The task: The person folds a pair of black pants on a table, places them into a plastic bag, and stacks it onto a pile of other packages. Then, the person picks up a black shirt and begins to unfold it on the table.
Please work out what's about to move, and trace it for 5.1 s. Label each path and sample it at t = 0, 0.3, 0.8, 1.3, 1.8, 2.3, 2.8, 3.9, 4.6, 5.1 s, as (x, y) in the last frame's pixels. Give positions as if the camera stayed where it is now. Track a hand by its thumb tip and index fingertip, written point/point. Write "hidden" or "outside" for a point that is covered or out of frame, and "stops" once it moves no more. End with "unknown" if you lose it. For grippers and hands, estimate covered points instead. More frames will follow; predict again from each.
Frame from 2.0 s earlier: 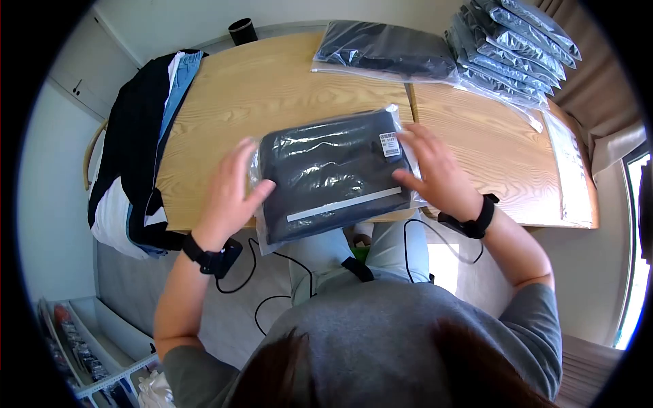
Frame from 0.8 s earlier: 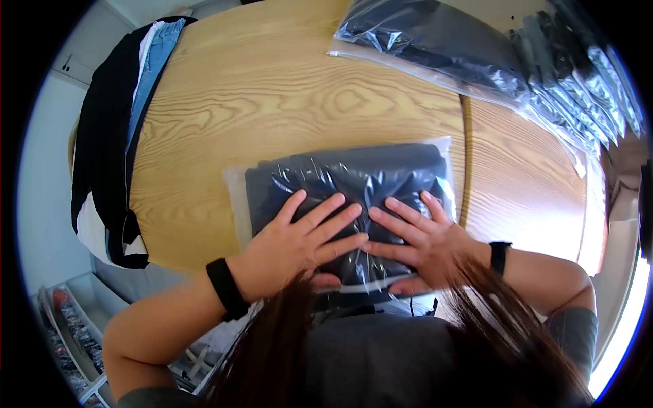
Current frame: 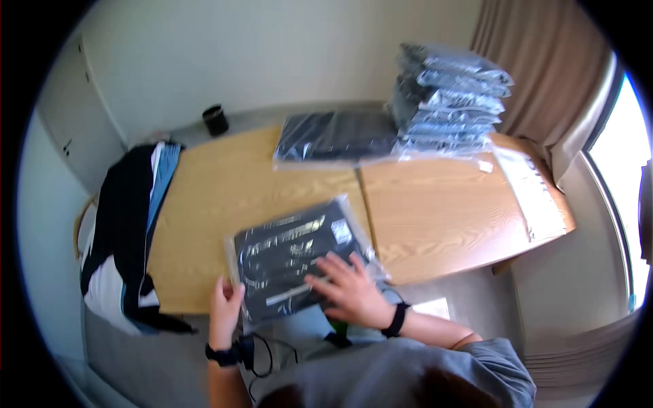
black pants in clear plastic bag: (301, 260) (299, 253) (299, 254) (306, 260) (309, 263) (313, 262) (384, 75) (458, 49) (460, 49) hidden
left hand: (242, 286)/(229, 279) (248, 280)/(244, 281) (243, 275)/(250, 272) (253, 286)/(257, 279) (270, 302)/(265, 282) (268, 304)/(264, 283) (260, 282)/(262, 275) (267, 283)/(264, 280) (270, 280)/(267, 277) unknown
right hand: (328, 310)/(308, 276) (314, 299)/(300, 275) (311, 310)/(301, 304) (344, 254)/(320, 247) (340, 264)/(324, 258) (338, 261)/(325, 257) (421, 41)/(404, 44) (480, 51)/(473, 50) (494, 57)/(486, 74) unknown

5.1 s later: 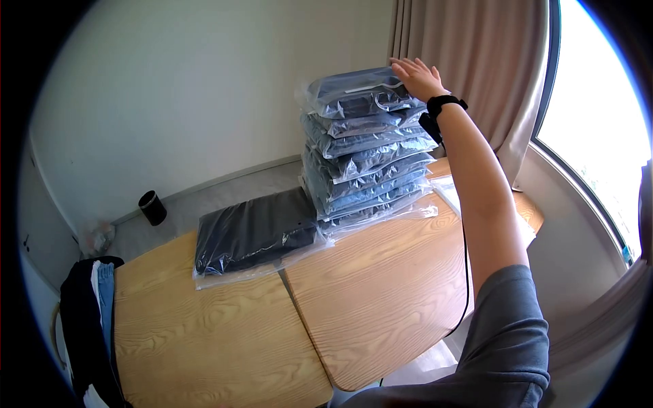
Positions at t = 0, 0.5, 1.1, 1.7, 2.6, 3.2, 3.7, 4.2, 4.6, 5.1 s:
black hooded shirt with white sleeve stripes: (80, 321) (80, 321) (80, 321) (87, 335) (98, 341) (163, 387) (131, 387) (118, 302) (126, 224) (208, 287)

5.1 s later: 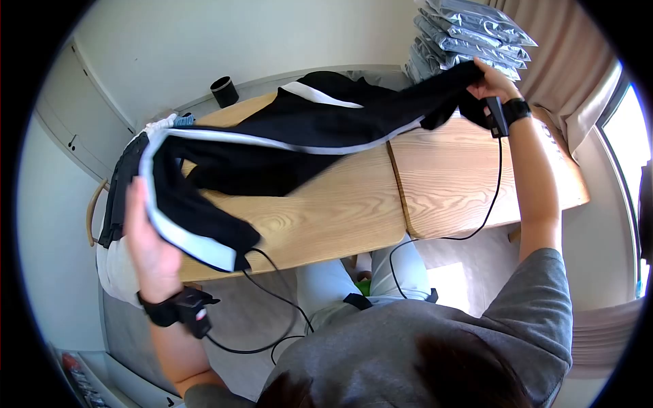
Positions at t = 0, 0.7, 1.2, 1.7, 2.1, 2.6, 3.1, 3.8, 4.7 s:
black hooded shirt with white sleeve stripes: (301, 133) (318, 146) (339, 158) (353, 196) (352, 184) (350, 188) (326, 199) (333, 182) (353, 198)
left hand: (133, 180)/(151, 158) (364, 203)/(363, 169) (247, 220)/(253, 201) (236, 289)/(239, 275) (219, 246)/(224, 230) (242, 262)/(240, 243) (213, 185)/(212, 174) (271, 148)/(271, 139) (295, 169)/(294, 143)
right hand: (471, 53)/(462, 59) (463, 215)/(458, 187) (562, 210)/(558, 190) (514, 196)/(515, 184) (493, 183)/(493, 169) (463, 230)/(469, 223) (301, 102)/(312, 95) (383, 11)/(380, 10) (372, 74)/(373, 72)

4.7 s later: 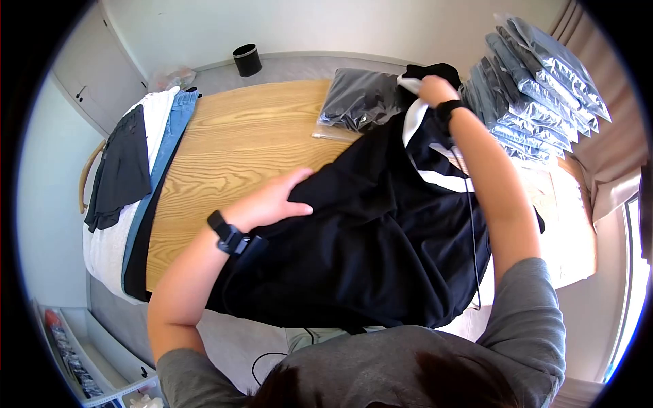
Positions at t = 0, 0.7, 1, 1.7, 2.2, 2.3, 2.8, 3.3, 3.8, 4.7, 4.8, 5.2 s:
black hooded shirt with white sleeve stripes: (367, 235) (364, 238) (350, 231) (347, 206) (347, 206) (347, 212) (352, 204) (335, 225) (353, 230) (377, 219) (373, 222) (377, 226)
left hand: (306, 210)/(311, 171) (294, 206)/(305, 176) (246, 171)/(244, 156) (201, 159)/(199, 125) (207, 237)/(204, 212) (206, 235)/(204, 215) (218, 199)/(213, 196) (156, 288)/(159, 282) (191, 299)/(194, 291) (193, 305)/(195, 296) (195, 305)/(196, 295) (201, 308)/(204, 301)
right hand: (424, 89)/(425, 86) (432, 93)/(449, 87) (457, 80)/(462, 79) (470, 121)/(461, 112) (475, 299)/(470, 293) (468, 307)/(463, 300) (472, 318)/(470, 310) (455, 317)/(456, 306) (463, 308)/(456, 317) (545, 194)/(547, 190) (550, 202)/(552, 197) (480, 309)/(484, 304)

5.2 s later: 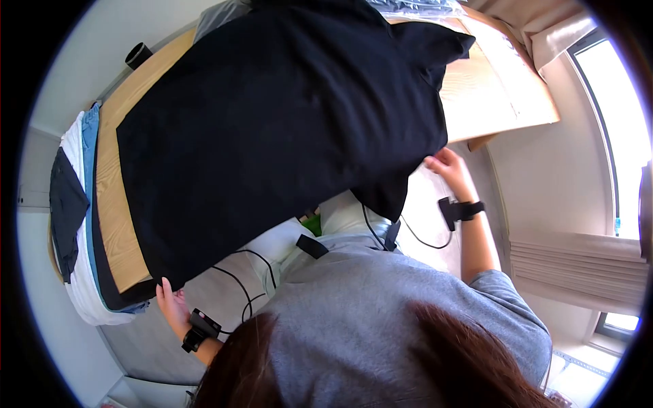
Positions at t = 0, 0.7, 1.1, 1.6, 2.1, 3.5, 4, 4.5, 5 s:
black hooded shirt with white sleeve stripes: (281, 117) (262, 136) (255, 136) (246, 109) (264, 114) (312, 84) (305, 91) (290, 90) (292, 97)
left hand: (161, 277)/(164, 271) (143, 293)/(140, 281) (158, 300)/(159, 293) (133, 243)/(140, 234) (140, 241)/(141, 228) (240, 16)/(217, 10) (224, 57)/(234, 52) (207, 76)/(215, 70) (191, 61)/(195, 48)
right hand: (427, 156)/(432, 151) (484, 160)/(465, 149) (491, 146)/(477, 142) (401, 51)/(389, 51) (402, 170)/(411, 161) (443, 90)/(435, 93) (438, 93)/(441, 97) stops

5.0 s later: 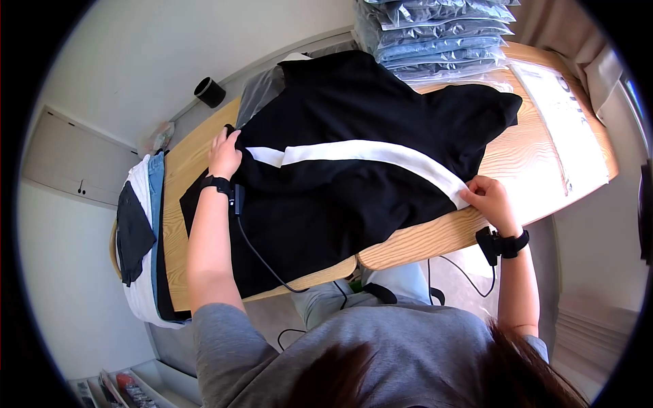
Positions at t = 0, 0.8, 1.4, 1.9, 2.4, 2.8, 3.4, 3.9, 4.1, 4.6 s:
black hooded shirt with white sleeve stripes: (332, 178) (305, 184) (329, 180) (328, 181) (333, 185) (330, 196) (324, 192) (350, 185) stops
left hand: (234, 145)/(236, 132) (184, 202)/(179, 189) (169, 161)/(162, 160) (164, 133)/(155, 136) (216, 285)/(209, 239) (212, 306)/(212, 268) (169, 250)/(165, 231) (243, 139)/(255, 119) (250, 134)/(249, 127) (239, 142)/(239, 133)
right hand: (465, 190)/(472, 194) (461, 191)/(463, 180) (439, 175)/(441, 159) (457, 164)/(465, 159) (470, 181)/(471, 179) (477, 189)/(481, 185) (463, 193)/(462, 163) (491, 179)/(478, 181) (491, 176)/(477, 182) (475, 196)/(480, 189)

